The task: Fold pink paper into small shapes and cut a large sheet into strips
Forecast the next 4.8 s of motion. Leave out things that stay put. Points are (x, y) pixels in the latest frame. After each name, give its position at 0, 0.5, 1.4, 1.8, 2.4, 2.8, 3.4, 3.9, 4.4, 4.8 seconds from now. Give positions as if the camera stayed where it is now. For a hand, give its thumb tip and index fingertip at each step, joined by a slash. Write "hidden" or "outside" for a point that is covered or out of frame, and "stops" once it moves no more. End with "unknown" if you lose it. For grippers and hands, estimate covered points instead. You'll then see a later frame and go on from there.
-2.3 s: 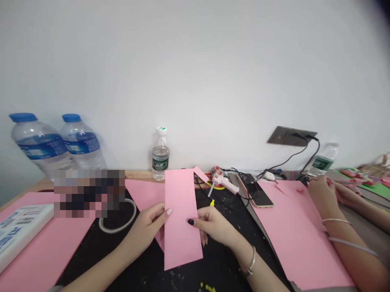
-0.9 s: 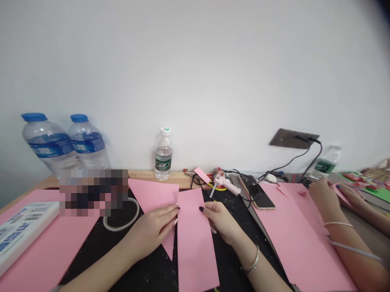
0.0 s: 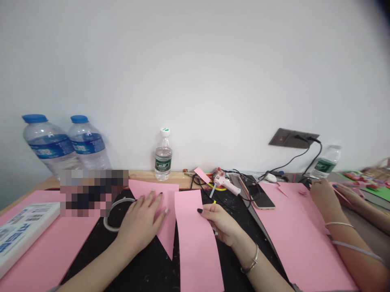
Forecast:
long pink paper strip: (191, 243) (188, 246) (192, 246) (191, 248) (191, 253) stops
left hand: (164, 210)/(162, 194) (175, 228)/(180, 213) (172, 218)/(176, 212) (174, 223)/(181, 219) (170, 219)/(179, 203) (170, 217)/(180, 206) (166, 214)/(177, 202) (167, 223)/(183, 211) (168, 225)/(183, 213) (172, 225)/(183, 214)

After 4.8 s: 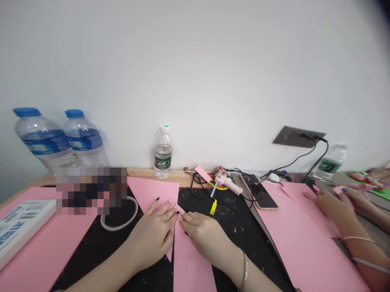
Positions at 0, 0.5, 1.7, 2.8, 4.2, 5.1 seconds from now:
left hand: (172, 227)/(183, 215) (167, 224)/(183, 209) (177, 237)/(184, 208) (176, 233)/(187, 213) (176, 224)/(185, 212) (175, 212)/(178, 208)
right hand: (188, 230)/(178, 223) (188, 231)/(178, 223) (187, 232)/(179, 226) (188, 235)/(178, 226) (200, 246)/(194, 229) (189, 222)/(191, 220)

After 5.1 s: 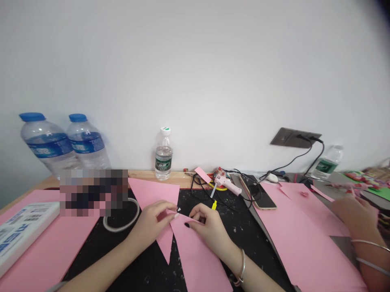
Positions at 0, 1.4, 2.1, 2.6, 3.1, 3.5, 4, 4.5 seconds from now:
long pink paper strip: (197, 256) (186, 241) (183, 236) (187, 240) (187, 241) (189, 245) (187, 247) (186, 249)
left hand: (176, 212)/(179, 208) (179, 218)/(183, 207) (178, 218)/(180, 204) (180, 219)/(181, 210) (182, 219)/(187, 216) (184, 218)/(190, 218) (186, 222)/(187, 223) (185, 222)/(184, 227)
right hand: (189, 222)/(191, 219) (198, 211)/(194, 206) (194, 217)/(189, 205) (195, 216)/(192, 211) (197, 213)/(193, 212) (195, 216)/(197, 221) (192, 221)/(199, 225) (193, 223)/(197, 226)

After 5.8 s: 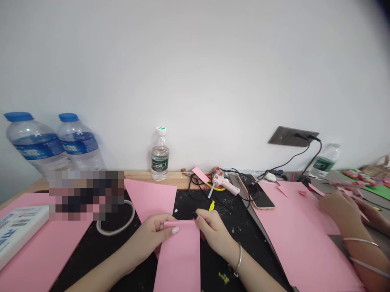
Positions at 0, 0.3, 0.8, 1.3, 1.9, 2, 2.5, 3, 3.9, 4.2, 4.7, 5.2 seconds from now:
long pink paper strip: (179, 253) (180, 254) (182, 257) (186, 256) (184, 258) (184, 256) (182, 248) (182, 250) (187, 255) (187, 252) (182, 256) (175, 236)
left hand: (180, 227)/(179, 232) (182, 230)/(180, 234) (181, 226)/(177, 237) (182, 234)/(181, 238) (181, 227)/(179, 239) (181, 227)/(183, 231) (184, 234)/(192, 223) (183, 231)/(190, 230) (174, 222)/(177, 232) (174, 218)/(177, 217) (175, 225)/(177, 233) (167, 209)/(166, 214)
right hand: (196, 216)/(204, 231) (193, 221)/(202, 233) (192, 225)/(201, 237) (194, 222)/(199, 236) (189, 229)/(191, 239) (190, 226)/(192, 236) (195, 218)/(193, 226) (190, 216)/(191, 225) (189, 225)/(188, 232) (191, 221)/(190, 226) (188, 227)/(185, 233) (201, 205)/(197, 205)

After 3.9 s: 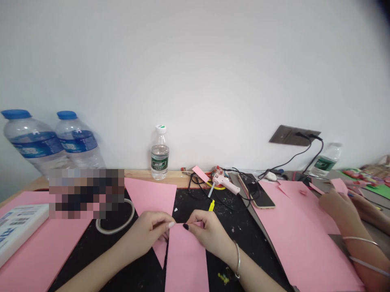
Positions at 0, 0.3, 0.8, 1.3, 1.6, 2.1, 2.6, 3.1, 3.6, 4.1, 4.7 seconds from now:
long pink paper strip: (186, 255) (187, 251) (182, 256) (174, 235) (176, 244) (183, 205) (181, 209) (179, 215) (180, 219) (187, 238) (181, 256)
left hand: (174, 221)/(176, 231) (173, 217)/(177, 216) (175, 225)/(177, 232) (166, 208)/(166, 213) (170, 212)/(171, 216) (168, 207)/(175, 213) (172, 216)/(170, 208) (173, 223)/(177, 210) (174, 222)/(175, 223) (161, 204)/(169, 204) (177, 225)/(178, 233)
right hand: (189, 224)/(188, 231) (190, 220)/(190, 225) (188, 226)/(184, 232) (201, 204)/(197, 204) (191, 220)/(187, 209) (193, 212)/(197, 211) (197, 210)/(196, 205) (187, 224)/(186, 209) (189, 220)/(186, 218) (199, 205)/(196, 209) (185, 227)/(183, 232)

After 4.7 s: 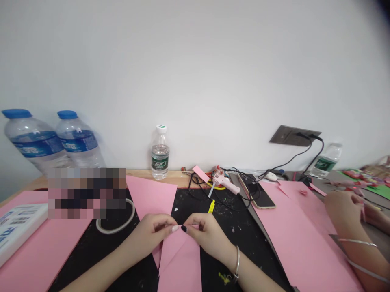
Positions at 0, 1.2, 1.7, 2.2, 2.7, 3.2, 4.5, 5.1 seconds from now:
long pink paper strip: (182, 256) (180, 257) (175, 244) (177, 240) (179, 237) (177, 240) (182, 251) (185, 250)
left hand: (178, 225)/(178, 233) (176, 224)/(180, 232) (168, 211)/(171, 218) (168, 208)/(170, 209) (172, 213)/(169, 200) (173, 219)/(176, 207) (177, 221)/(178, 228) (173, 218)/(178, 225)
right hand: (185, 227)/(183, 232) (187, 226)/(182, 230) (195, 210)/(194, 216) (193, 219)/(188, 203) (198, 211)/(197, 207) (189, 221)/(187, 209) (188, 224)/(187, 228) (192, 219)/(186, 226)

